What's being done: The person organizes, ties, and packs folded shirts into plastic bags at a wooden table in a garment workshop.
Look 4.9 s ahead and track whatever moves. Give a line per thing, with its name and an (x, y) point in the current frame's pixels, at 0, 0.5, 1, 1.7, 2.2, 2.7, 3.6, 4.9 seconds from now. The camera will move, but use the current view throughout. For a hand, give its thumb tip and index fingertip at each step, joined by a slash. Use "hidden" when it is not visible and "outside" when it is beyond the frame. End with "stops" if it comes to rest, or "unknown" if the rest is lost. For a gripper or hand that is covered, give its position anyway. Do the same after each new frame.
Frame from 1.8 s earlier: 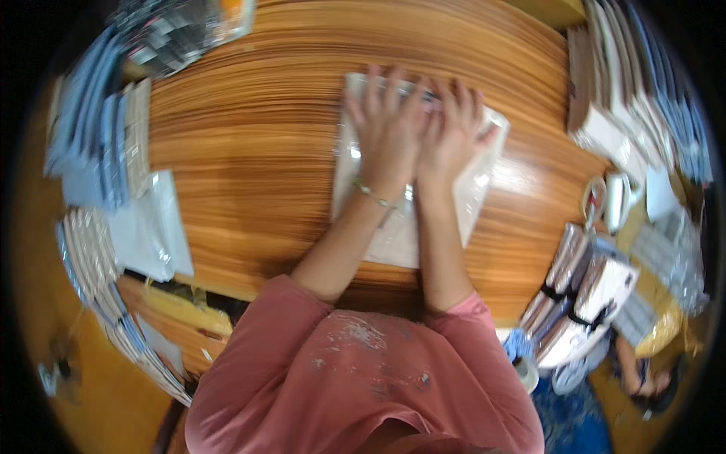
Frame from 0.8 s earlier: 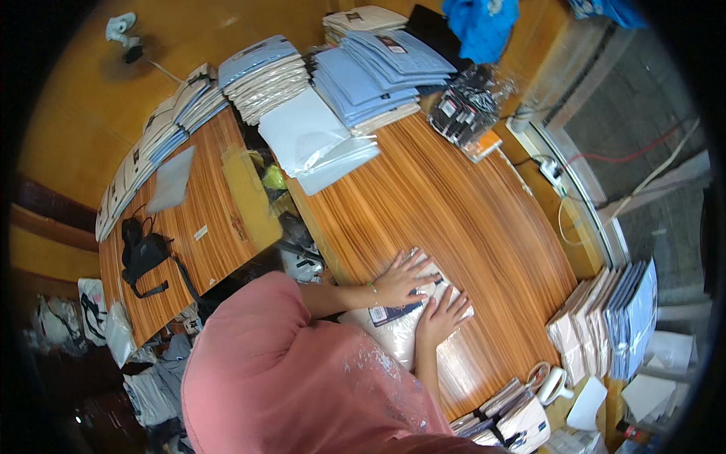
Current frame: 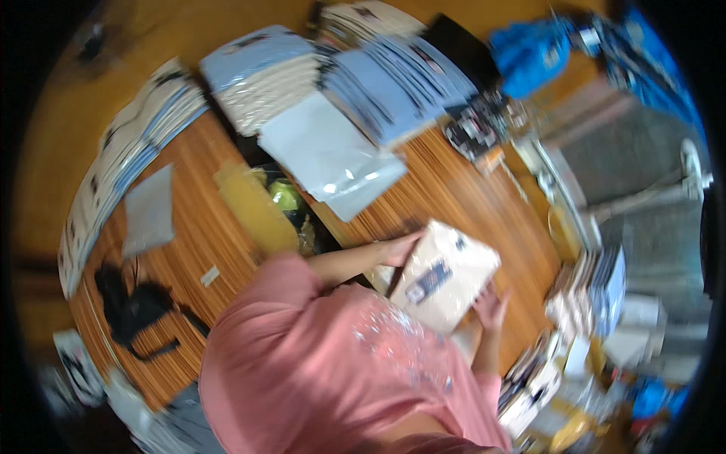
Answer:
beige shirt in plastic bag: (444, 276) (419, 162) outside (372, 13) (363, 5) stops
blue shirt in plastic bag: (254, 57) (254, 57) (254, 57) (254, 57) (254, 57) (238, 53) (256, 55) (258, 13)
stack of bagged beige shirts: (272, 96) (272, 96) (272, 96) (272, 96) (272, 96) (272, 96) (227, 97) (266, 22)
left hand: (430, 230)/(444, 245) (361, 147)/(369, 139) outside outside (149, 142)/(142, 124) (248, 58)/(226, 54) (245, 71)/(219, 79) (248, 54)/(230, 37)
right hand: (508, 289)/(488, 278) (485, 167)/(492, 144) (433, 182)/(439, 175) (429, 186)/(437, 176) (433, 162)/(440, 152) (293, 42)/(305, 43) (306, 39)/(317, 44) (322, 10)/(320, 12)

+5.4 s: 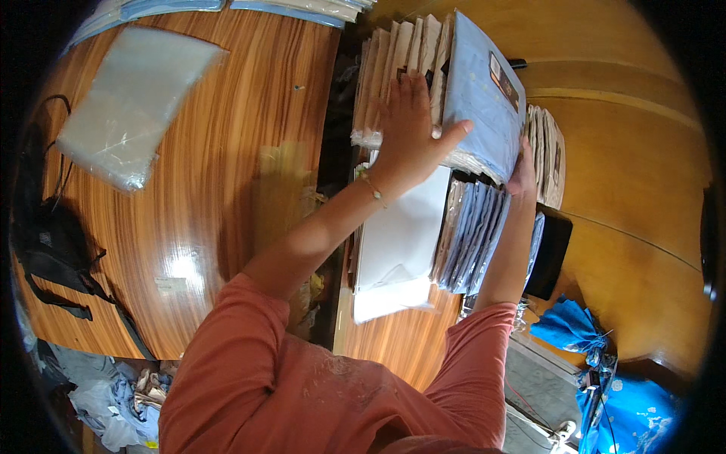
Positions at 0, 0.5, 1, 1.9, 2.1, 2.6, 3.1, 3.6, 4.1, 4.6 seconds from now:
blue shirt in plastic bag: (485, 96) (494, 97) (492, 81) (467, 89) (480, 94) (480, 85) (475, 90) (456, 96) (462, 89) (479, 90)
stack of bagged beige shirts: (408, 74) (429, 76) (456, 65) (415, 74) (432, 88) (445, 84) (413, 88) (374, 67) (426, 146) (448, 151)
left hand: (461, 128)/(422, 77) (482, 138)/(455, 84) (505, 142)/(461, 82) (453, 129)/(419, 86) (394, 99)/(363, 82) (471, 144)/(405, 93) (406, 106)/(373, 86) (427, 118)/(410, 67) (423, 124)/(407, 55) (405, 103)/(377, 45)

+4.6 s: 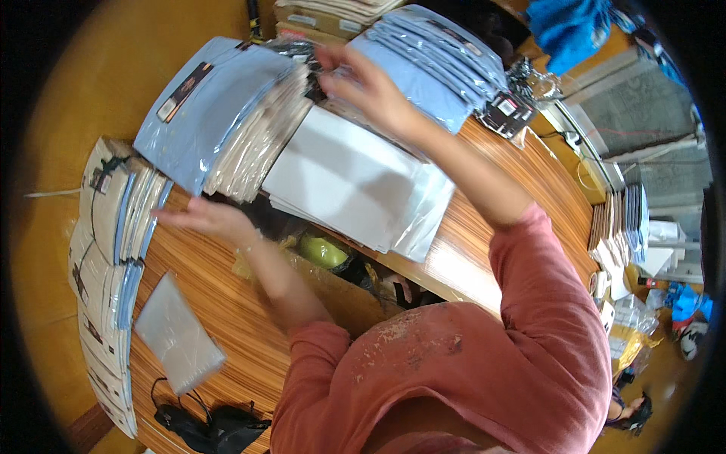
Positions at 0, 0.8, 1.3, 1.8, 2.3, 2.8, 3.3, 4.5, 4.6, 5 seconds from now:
beige shirt in plastic bag: hidden (472, 140) (472, 140) (443, 131) (440, 137) (433, 126) (429, 120) (519, 226) (526, 231) (536, 264)
beige shirt in plastic bag: hidden hidden hidden hidden hidden hidden hidden (483, 263) (487, 268) (513, 255)
left hand: (186, 201)/(156, 209) (415, 118)/(446, 109) (432, 99)/(461, 90) (422, 106)/(456, 100) (431, 98)/(453, 88) (434, 95)/(460, 89) (432, 92)/(464, 94) (485, 227)/(489, 199) (503, 227)/(505, 201) (510, 259)/(517, 237)
right hand: (320, 89)/(319, 56) (505, 214)/(509, 207) (495, 197)/(495, 187) (427, 121)/(423, 126) (448, 107)/(438, 107) (412, 143)/(432, 122) (406, 107)/(409, 114) (524, 230)/(538, 219) (526, 232)/(536, 218) (526, 282)/(535, 264)

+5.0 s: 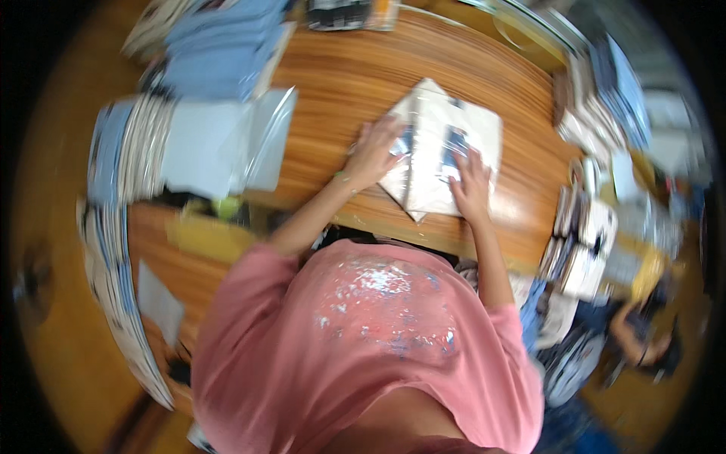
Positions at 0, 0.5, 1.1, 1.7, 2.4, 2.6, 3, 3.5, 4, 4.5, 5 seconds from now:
beige shirt in plastic bag: (454, 153) (484, 179) (479, 177) (479, 177) (479, 177) (479, 177) (479, 177) (479, 177) (479, 177) (479, 177) (464, 176)
beige shirt in plastic bag: (403, 148) (385, 146) (385, 146) (385, 146) (385, 146) (385, 146) (385, 146) (385, 146) (385, 146) (385, 146) (347, 145)
blue fabric strip: hidden hidden hidden hidden hidden hidden hidden (244, 210) (281, 220) (465, 178) (410, 137)
left hand: (404, 153)/(406, 125) (269, 176)/(263, 167) (237, 205)/(240, 200) (258, 218)/(255, 220) (250, 208)/(248, 211) (248, 208)/(246, 211) (243, 204)/(242, 208) (239, 215)/(238, 213) (261, 220)/(262, 210) (320, 197)/(320, 208) (362, 144)/(359, 136)
right hand: (452, 179)/(458, 154) (460, 147)/(467, 125) (274, 225)/(260, 218) (272, 233)/(257, 222) (269, 229)/(256, 221) (267, 230)/(256, 222) (266, 229)/(256, 221) (247, 219)/(246, 209) (303, 246)/(323, 236) (617, 176)/(601, 177) (489, 187)/(494, 177)

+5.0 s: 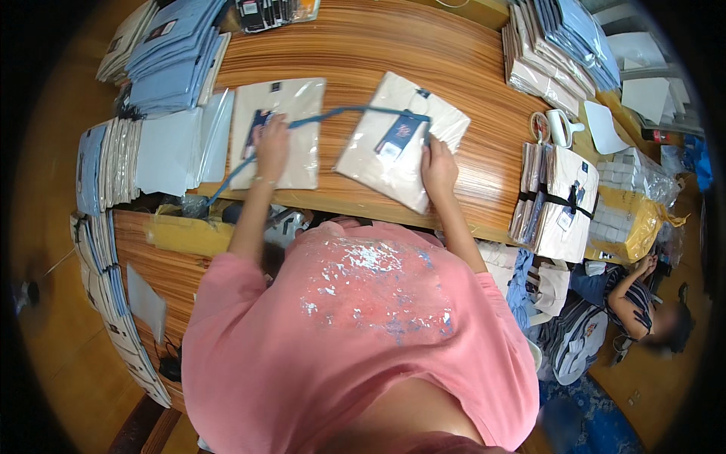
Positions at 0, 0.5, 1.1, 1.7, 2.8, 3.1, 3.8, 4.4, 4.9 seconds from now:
beige shirt in plastic bag: (402, 141) (389, 148) (387, 145) (398, 146) stops
beige shirt in plastic bag: (278, 134) (253, 135) (252, 173) (265, 142) stops
blue fabric strip: (335, 112) (341, 74) (316, 130) (317, 146) (299, 149) (295, 154) (296, 156) (316, 136) (316, 136)
scissors: (540, 132) (540, 132) (540, 132) (538, 128) (275, 193) (282, 197) (284, 194) (281, 178) (494, 126)
left hand: (291, 130)/(289, 123) (320, 70)/(311, 71) (292, 124)/(286, 126) (293, 177)/(291, 171) (242, 181)/(242, 192) (238, 184)/(238, 193) (234, 188)/(235, 197) (237, 219)/(235, 224) (373, 186)/(377, 157)
right hand: (431, 147)/(435, 136) (473, 132)/(477, 136) (386, 162)/(396, 135) (510, 132)/(518, 123) (275, 168)/(269, 180) (282, 170)/(277, 182) (289, 173)/(282, 184) (287, 155)/(283, 163) (487, 125)/(496, 121)

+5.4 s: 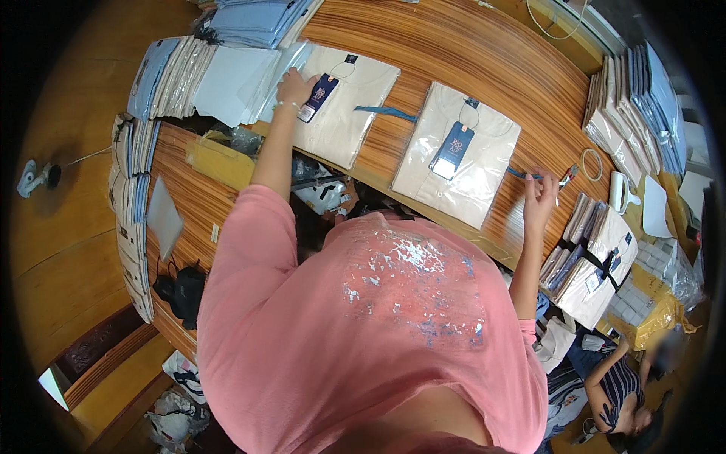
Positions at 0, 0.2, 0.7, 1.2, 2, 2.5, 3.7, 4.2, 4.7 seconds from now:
beige shirt in plastic bag: outside outside outside outside outside outside (337, 38) (354, 59) (385, 82)
beige shirt in plastic bag: (338, 104) (337, 98) (421, 84) (462, 155) (468, 151) stops
small pile of bagged beige shirts: hidden hidden hidden hidden outside outside (353, 77) (357, 81) (324, 45)
left hand: (317, 76)/(300, 73) (312, 65)/(307, 69) (343, 4)/(342, 4) (437, 125)/(430, 100) outside outside (298, 42)/(306, 38) (349, 76)/(343, 53) (345, 60)/(326, 36)
right hand: (529, 176)/(534, 170) (494, 162)/(496, 152) (527, 76)/(541, 53) (507, 178)/(514, 165) (366, 53)/(380, 33) unknown

